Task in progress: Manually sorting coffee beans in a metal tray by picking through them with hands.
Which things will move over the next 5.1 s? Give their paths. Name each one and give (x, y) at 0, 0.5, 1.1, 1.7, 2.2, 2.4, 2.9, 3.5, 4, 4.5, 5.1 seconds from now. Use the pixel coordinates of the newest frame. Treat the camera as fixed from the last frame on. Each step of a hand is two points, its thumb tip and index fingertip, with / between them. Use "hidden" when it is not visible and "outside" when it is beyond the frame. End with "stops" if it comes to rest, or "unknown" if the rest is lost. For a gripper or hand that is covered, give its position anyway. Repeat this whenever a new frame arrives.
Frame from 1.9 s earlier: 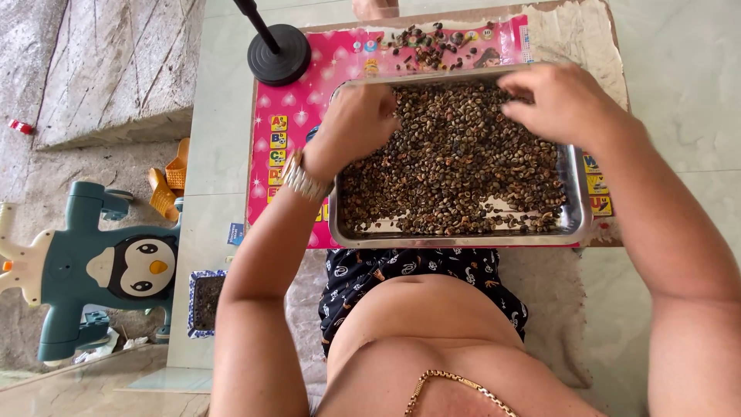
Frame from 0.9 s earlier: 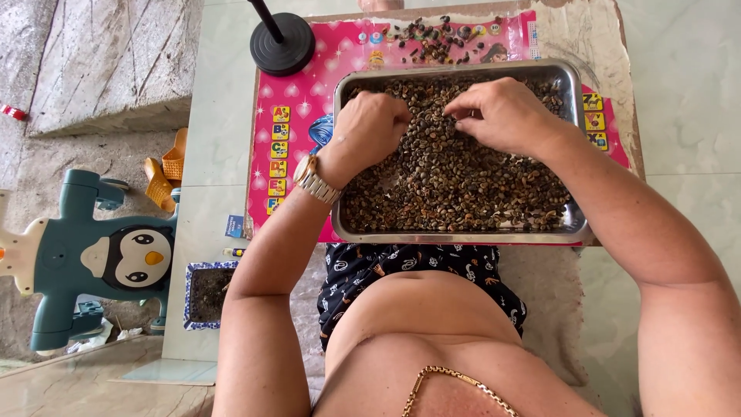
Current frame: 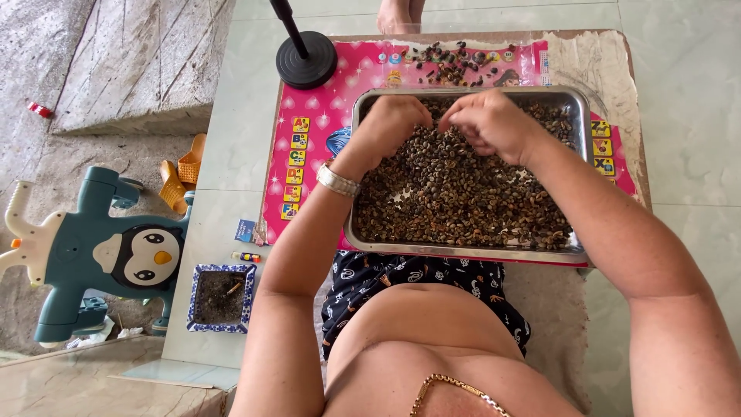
pink alphabet lap table: (454, 144) (454, 144) (454, 144) (454, 144) (454, 144) (454, 144) (454, 144) (451, 151) (448, 158) (457, 148) (457, 148)
left hand: (416, 119)/(426, 123) (425, 169)/(422, 170) (397, 153)/(400, 151) (402, 150)/(396, 157) (442, 8)/(444, 18) (424, 38)/(418, 54) (263, 166)/(260, 171) (269, 186)/(273, 187) (268, 193)/(271, 194) (395, 166)/(400, 150) (446, 168)/(453, 156)
right hand: (456, 123)/(446, 128) (448, 175)/(448, 178) (447, 146)/(440, 145) (456, 125)/(448, 129) outside (510, 31)/(508, 17) (656, 177)/(665, 174) (643, 203)/(630, 203) (640, 210)/(627, 212) (528, 152)/(519, 125) (475, 162)/(468, 146)

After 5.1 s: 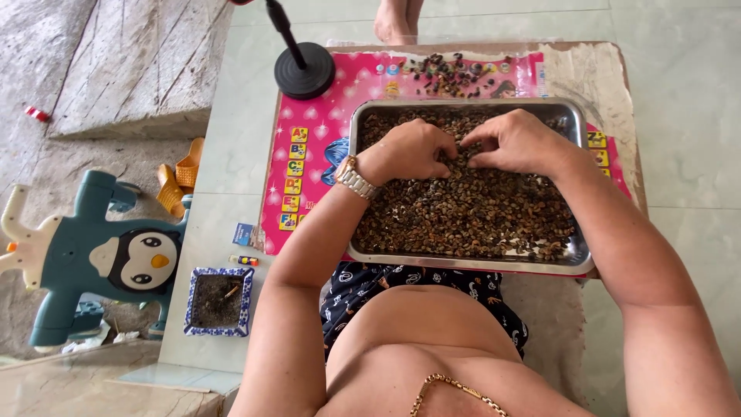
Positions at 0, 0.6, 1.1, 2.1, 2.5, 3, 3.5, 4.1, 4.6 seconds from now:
left hand: (445, 171)/(451, 160) (416, 115)/(426, 115) (436, 163)/(437, 153) (423, 142)/(427, 141) (427, 136)/(428, 133) (437, 141)/(434, 140) (428, 136)/(429, 137) (413, 143)/(415, 146) (403, 117)/(407, 115)
right hand: (473, 165)/(465, 149) (473, 136)/(472, 127) (465, 148)/(461, 140) (525, 140)/(522, 139) (499, 160)/(501, 159) (504, 119)/(496, 118) (472, 149)/(471, 146) (454, 120)/(443, 115) (451, 136)/(454, 140)

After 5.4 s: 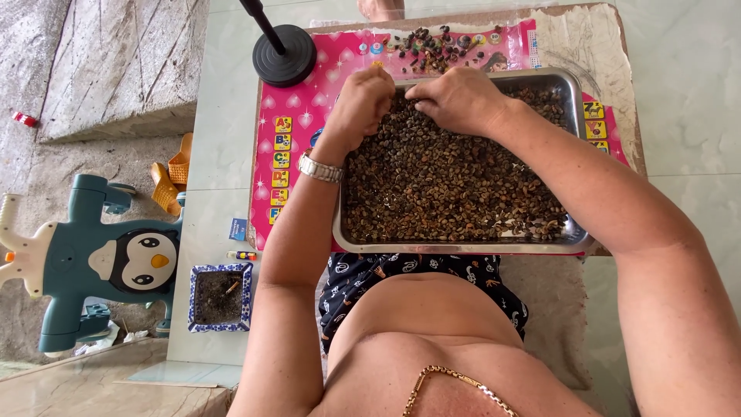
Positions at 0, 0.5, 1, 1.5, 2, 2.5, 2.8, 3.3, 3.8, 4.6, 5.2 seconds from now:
left hand: (391, 90)/(393, 96) (392, 107)/(402, 103) (399, 120)/(405, 120) (403, 118)/(408, 110) (385, 111)/(392, 107) (399, 117)/(403, 116) (401, 116)/(406, 114) (406, 130)/(412, 123) (412, 140)/(414, 134) (404, 125)/(415, 119) (406, 131)/(414, 125)
right hand: (425, 98)/(413, 101) (443, 90)/(450, 100) (447, 87)/(442, 90) (438, 107)/(438, 111) (447, 110)/(443, 114) (469, 98)/(460, 105) (443, 95)/(445, 107) (434, 128)/(434, 124) (439, 103)/(448, 115) (464, 110)/(450, 108) (449, 115)/(452, 114)

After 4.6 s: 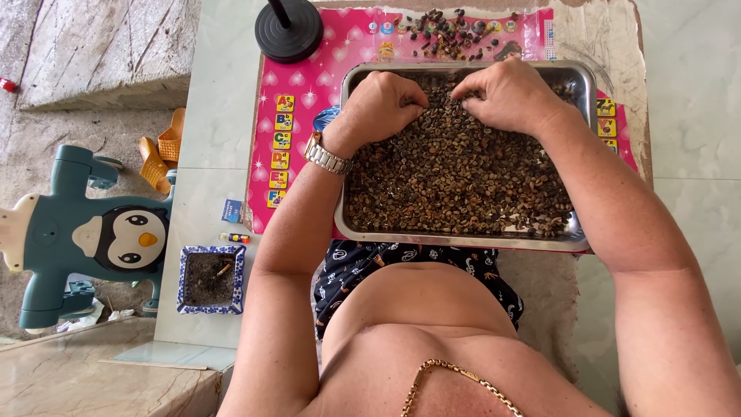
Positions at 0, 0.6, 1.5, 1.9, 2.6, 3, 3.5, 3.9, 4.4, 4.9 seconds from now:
left hand: (414, 111)/(425, 106) (414, 117)/(423, 112) (417, 107)/(423, 106) (407, 96)/(413, 93) (408, 79)/(403, 84) (414, 97)/(418, 94) (417, 93)/(412, 95) (387, 142)/(385, 137) (371, 131)/(378, 128) (375, 125)/(373, 129)
right hand: (474, 99)/(459, 97) (459, 103)/(461, 103) (489, 142)/(489, 138) (485, 146)/(483, 146) (475, 115)/(475, 112) (472, 116)/(472, 112) (475, 113)/(475, 109) (473, 118)/(475, 113) (473, 130)/(473, 127) (471, 131)/(472, 126)

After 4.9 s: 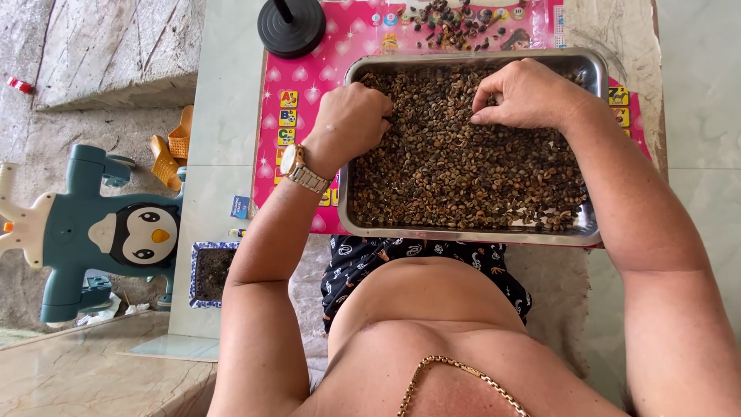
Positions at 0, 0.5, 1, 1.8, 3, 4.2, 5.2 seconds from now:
left hand: (380, 117)/(378, 121) (379, 80)/(377, 88) (382, 106)/(382, 109) (416, 24)/(420, 43) (421, 94)/(433, 93) (432, 141)/(438, 128) (436, 113)/(443, 109)
right hand: (479, 121)/(480, 116) (479, 123)/(482, 117) (477, 122)/(482, 118) (484, 32)/(480, 55) (502, 77)/(493, 67) (499, 109)/(492, 105) (490, 149)/(486, 143)

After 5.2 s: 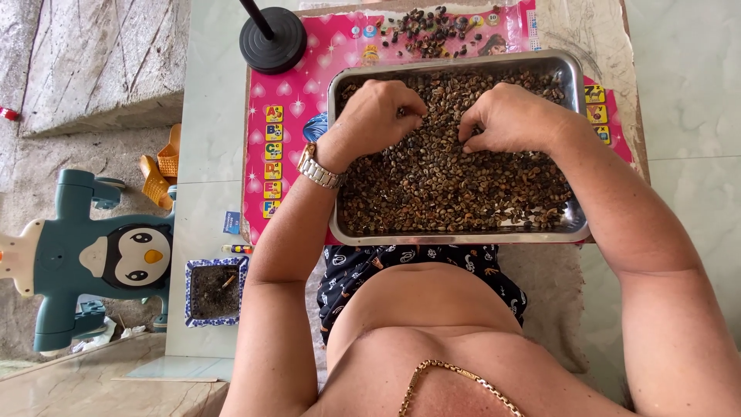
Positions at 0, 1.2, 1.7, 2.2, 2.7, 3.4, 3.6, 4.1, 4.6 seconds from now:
left hand: (415, 120)/(422, 116) (419, 122)/(415, 119) (399, 85)/(403, 93) (397, 131)/(402, 126) (406, 131)/(399, 130) (403, 26)/(401, 47) (435, 90)/(433, 84) (407, 136)/(419, 136) (418, 85)/(436, 83)
right hand: (470, 152)/(466, 146) (480, 99)/(477, 99) (478, 118)/(483, 113) (481, 97)/(487, 100) (481, 84)/(484, 90) (381, 225)/(370, 213) (401, 240)/(389, 232) (464, 226)/(451, 224) (464, 108)/(450, 101)

